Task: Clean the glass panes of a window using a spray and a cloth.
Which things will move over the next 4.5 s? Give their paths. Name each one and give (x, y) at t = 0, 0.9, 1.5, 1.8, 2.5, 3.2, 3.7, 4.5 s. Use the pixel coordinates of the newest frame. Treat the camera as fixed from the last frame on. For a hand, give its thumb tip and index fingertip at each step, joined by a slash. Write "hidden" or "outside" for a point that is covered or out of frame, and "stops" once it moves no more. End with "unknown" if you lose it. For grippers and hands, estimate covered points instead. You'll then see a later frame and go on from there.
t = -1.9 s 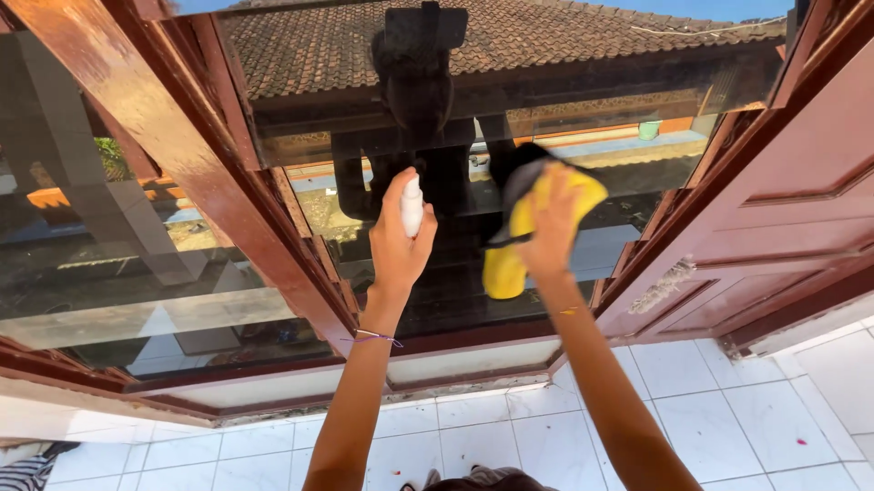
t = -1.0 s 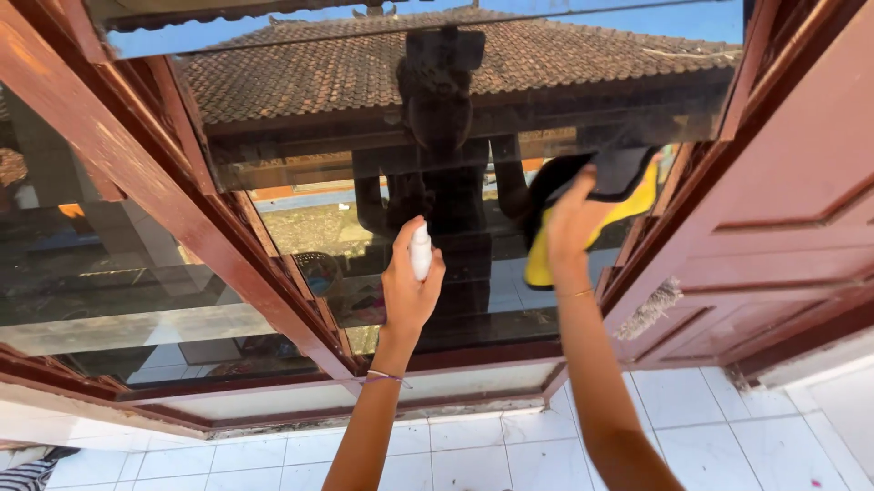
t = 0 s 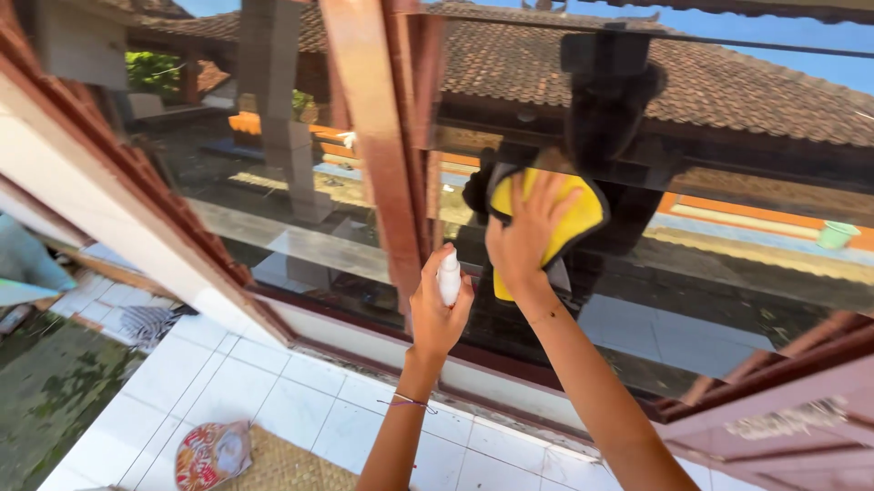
small white spray bottle: (448, 278) (375, 268) (393, 268) (406, 275) (617, 323) (699, 330) (552, 298) (530, 283)
yellow and grey cleaning cloth: (546, 222) (453, 226) (475, 219) (501, 288) outside outside (681, 479) (629, 369)
left hand: (466, 277)/(447, 247) (390, 269)/(378, 241) (410, 272)/(401, 241) (423, 281)/(415, 248) (626, 334)/(646, 297) (706, 336)/(723, 303) (564, 298)/(564, 271) (540, 287)/(546, 260)
right hand: (494, 211)/(521, 173) (435, 236)/(442, 187) (452, 231)/(461, 179) (501, 300)/(514, 253) outside/(706, 486) outside (726, 488)/(717, 454) (667, 372)/(664, 343)

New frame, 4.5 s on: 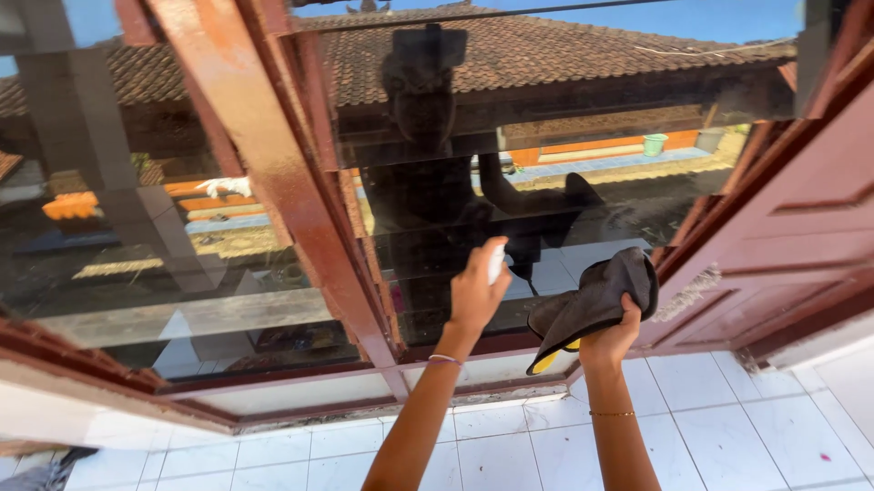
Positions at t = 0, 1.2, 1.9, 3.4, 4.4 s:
small white spray bottle: (494, 265) (594, 266) (602, 267) (563, 267) (542, 263)
yellow and grey cleaning cloth: (597, 306) (655, 259) (661, 260) (603, 277) (604, 258)
left hand: (504, 265)/(501, 240) (602, 267)/(602, 243) (611, 267)/(610, 245) (574, 267)/(568, 243) (553, 265)/(548, 238)
right hand: (628, 296)/(614, 273) (640, 250)/(680, 223) (651, 248)/(682, 219) (616, 257)/(642, 255) (604, 247)/(644, 224)

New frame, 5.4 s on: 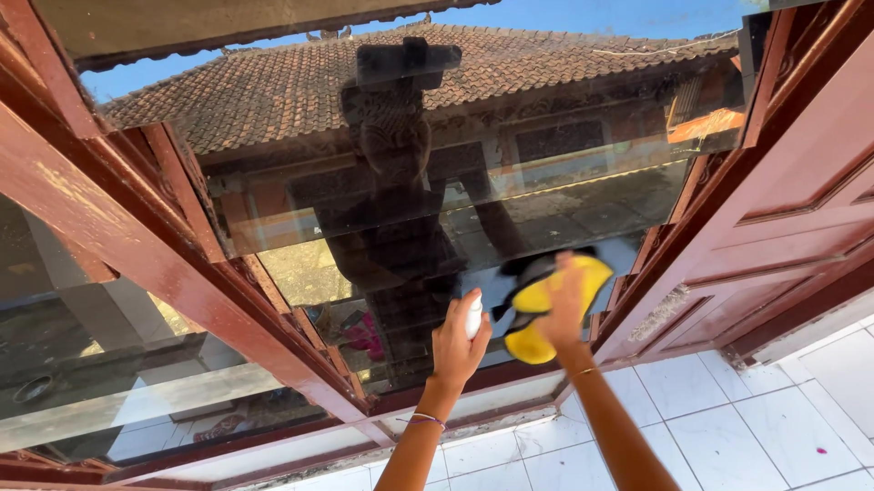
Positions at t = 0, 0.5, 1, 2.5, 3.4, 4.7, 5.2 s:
small white spray bottle: (472, 316) (451, 326) (449, 331) (488, 319) (494, 308) (359, 336) (356, 339)
yellow and grey cleaning cloth: (553, 303) (537, 312) (525, 314) (567, 285) (543, 287) (484, 292) (484, 297)
left hand: (487, 314)/(476, 291) (465, 321)/(452, 299) (464, 326)/(450, 305) (501, 318)/(486, 294) (503, 307)/(494, 284) (370, 328)/(348, 312) (367, 332)/(347, 317)
right hand: (546, 307)/(544, 268) (542, 328)/(535, 281) (525, 317)/(524, 286) (564, 283)/(572, 237) (526, 285)/(534, 252) (459, 288)/(468, 255) (475, 294)/(482, 275)

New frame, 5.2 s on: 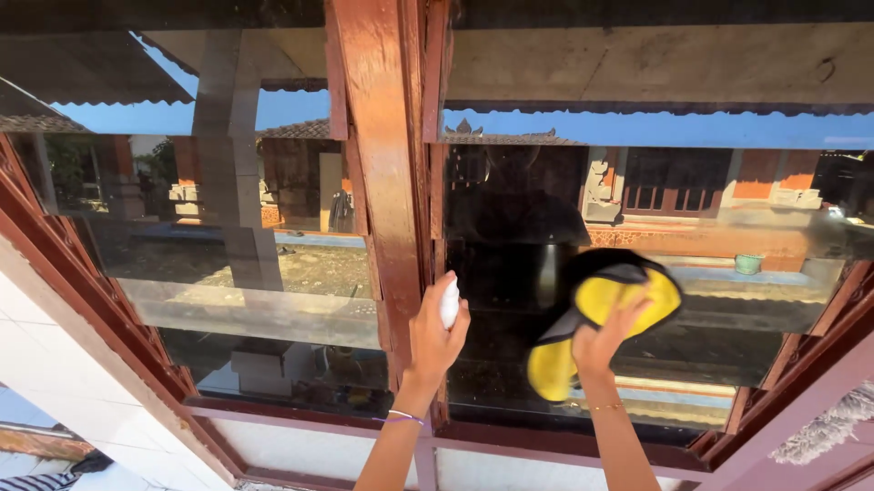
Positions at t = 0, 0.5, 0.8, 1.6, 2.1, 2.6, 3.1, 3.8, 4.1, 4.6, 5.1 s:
small white spray bottle: (449, 303) (444, 312) (440, 311) (430, 316) (435, 327) (443, 331) (483, 339) (496, 343) (532, 340) (580, 358) (587, 362)
yellow and grey cleaning cloth: (601, 316) (568, 310) (562, 306) (499, 331) (489, 343) (488, 337) (596, 327) (555, 318) (598, 336) (701, 368) (733, 369)
left hand: (462, 301)/(449, 274) (460, 311)/(446, 283) (453, 308)/(439, 281) (444, 315)/(427, 289) (450, 325)/(430, 299) (458, 327)/(436, 303) (499, 337)/(482, 309) (511, 340)/(495, 314) (545, 339)/(534, 310) (594, 359)/(586, 328) (603, 362)/(594, 332)
right hand: (586, 316)/(608, 283) (578, 304)/(597, 277) (526, 298)/(560, 267) (479, 349)/(468, 309) (473, 351)/(461, 319) (462, 329)/(457, 310) (548, 337)/(554, 292) (516, 328)/(517, 294) (597, 331)/(598, 299) (711, 348)/(780, 336) (732, 367)/(777, 330)

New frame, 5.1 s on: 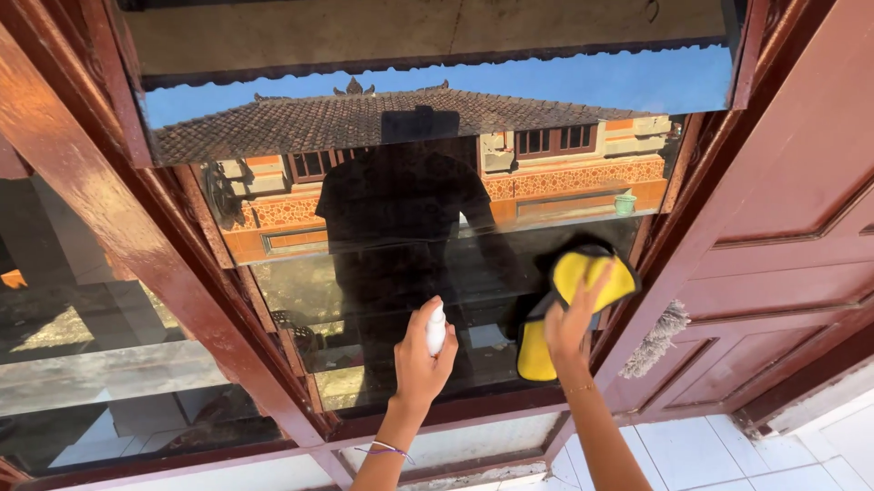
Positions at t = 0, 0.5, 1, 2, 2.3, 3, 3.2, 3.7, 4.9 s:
small white spray bottle: (436, 330) (436, 331) (406, 340) (325, 354) (317, 354) (266, 352) (280, 338) (323, 352) (352, 338)
yellow and grey cleaning cloth: (571, 303) (557, 304) (578, 292) (424, 314) (477, 296) (348, 333) (390, 320) (452, 318) (424, 306)
left hand: (451, 326)/(436, 299) (450, 328)/(436, 301) (421, 335)/(403, 309) (341, 347)/(318, 323) (334, 345)/(312, 322) (282, 345)/(254, 324) (294, 335)/(268, 310) (334, 350)/(314, 327) (364, 338)/(345, 313)
right hand: (572, 301)/(596, 259) (548, 288)/(568, 264) (555, 286)/(608, 256) (404, 321)/(388, 282) (452, 284)/(474, 241) (325, 349)/(310, 320) (381, 320)/(366, 281) (437, 308)/(430, 280) (402, 302)/(388, 260)

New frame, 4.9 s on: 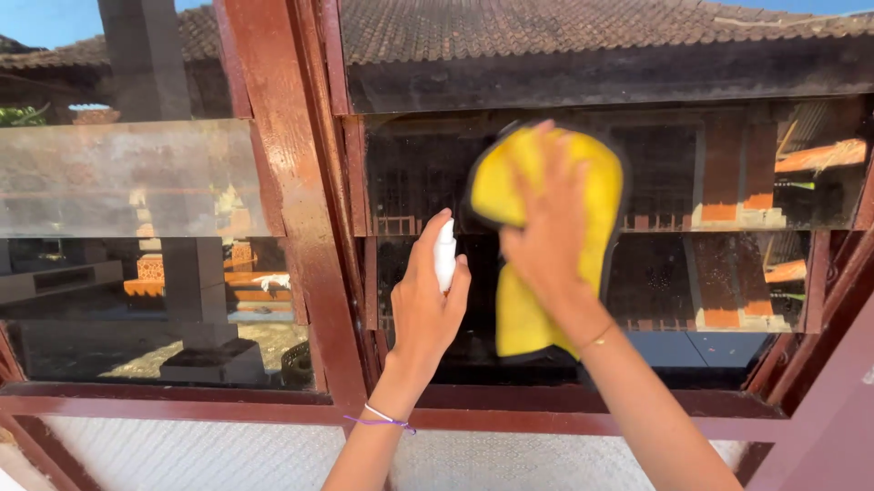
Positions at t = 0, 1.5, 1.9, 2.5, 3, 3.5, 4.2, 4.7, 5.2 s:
small white spray bottle: (444, 255) (559, 185) (677, 161) (676, 142) (532, 151) (482, 182) (472, 181) (470, 176) (498, 160)
yellow and grey cleaning cloth: (549, 232) (690, 215) (746, 316) (803, 302) (783, 238) (673, 186) (650, 185) (741, 169) (755, 130)
left hand: (460, 259)/(440, 214) (572, 197)/(567, 140) (678, 180)/(696, 113) (672, 160)/(689, 99) (541, 164)/(534, 107) (494, 193)/(484, 140) (486, 190)/(476, 138) (487, 185)/(476, 135) (508, 171)/(504, 114)
right hand: (515, 227)/(509, 152) (707, 175)/(739, 113) (787, 272)/(780, 240) outside (857, 166)/(853, 149) (629, 178)/(635, 159) (633, 157)/(624, 93) (722, 138)/(744, 87) (729, 88)/(772, 27)

